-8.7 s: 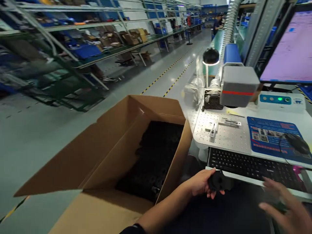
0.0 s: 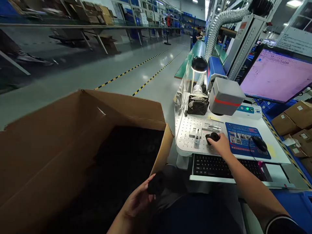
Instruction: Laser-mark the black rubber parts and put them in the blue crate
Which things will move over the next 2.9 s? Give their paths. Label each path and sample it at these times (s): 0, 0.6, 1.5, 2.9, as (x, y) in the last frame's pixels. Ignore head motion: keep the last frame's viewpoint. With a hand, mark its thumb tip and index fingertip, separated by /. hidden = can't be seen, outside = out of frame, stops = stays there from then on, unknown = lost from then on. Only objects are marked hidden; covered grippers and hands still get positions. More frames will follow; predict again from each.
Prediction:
black rubber part: (213, 138) (206, 132) stops
left hand: (152, 184)/(160, 172) (148, 185)/(155, 176) (149, 186)/(156, 176) (154, 184)/(159, 176)
right hand: (209, 139)/(216, 138) (204, 137)/(208, 134) (205, 136)/(208, 135) (222, 168)/(217, 163)

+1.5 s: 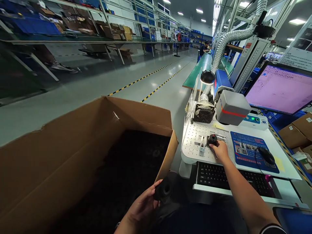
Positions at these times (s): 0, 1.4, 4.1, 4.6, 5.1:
black rubber part: (163, 189) (166, 189) (208, 188) (195, 191) (192, 214)
left hand: (157, 190)/(163, 181) (161, 189)/(165, 181) (207, 184)/(211, 184) (202, 203)/(199, 185) (184, 217)/(193, 204)
right hand: (211, 145)/(214, 143) (228, 179)/(223, 172) unknown

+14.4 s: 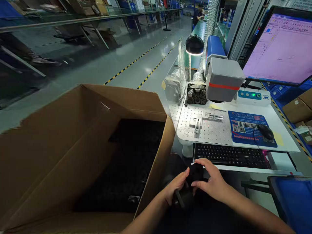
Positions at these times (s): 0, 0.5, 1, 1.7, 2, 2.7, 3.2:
black rubber part: (196, 173) (202, 152) (205, 123) (207, 121) stops
black rubber part: (183, 198) (182, 194) (165, 193) (140, 177) (141, 177) (144, 176) (150, 174)
left hand: (189, 166)/(195, 186) (184, 168)/(195, 176) (161, 187)/(173, 181) (133, 168)/(144, 168) (134, 168)/(147, 166) (137, 166)/(150, 164) (141, 167)/(154, 164)
right hand: (193, 186)/(195, 162) (199, 157)/(201, 145) (206, 126)/(205, 117) (206, 125)/(212, 117) (207, 126)/(213, 118) (218, 140)/(220, 133) (220, 165)/(217, 156)

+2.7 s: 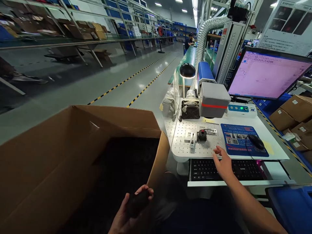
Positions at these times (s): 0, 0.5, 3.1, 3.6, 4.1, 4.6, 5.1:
black rubber part: (137, 203) (145, 200) hidden (200, 190) (188, 218) (206, 160) (202, 136)
right hand: (215, 154)/(216, 147) (218, 181)/(215, 171) unknown

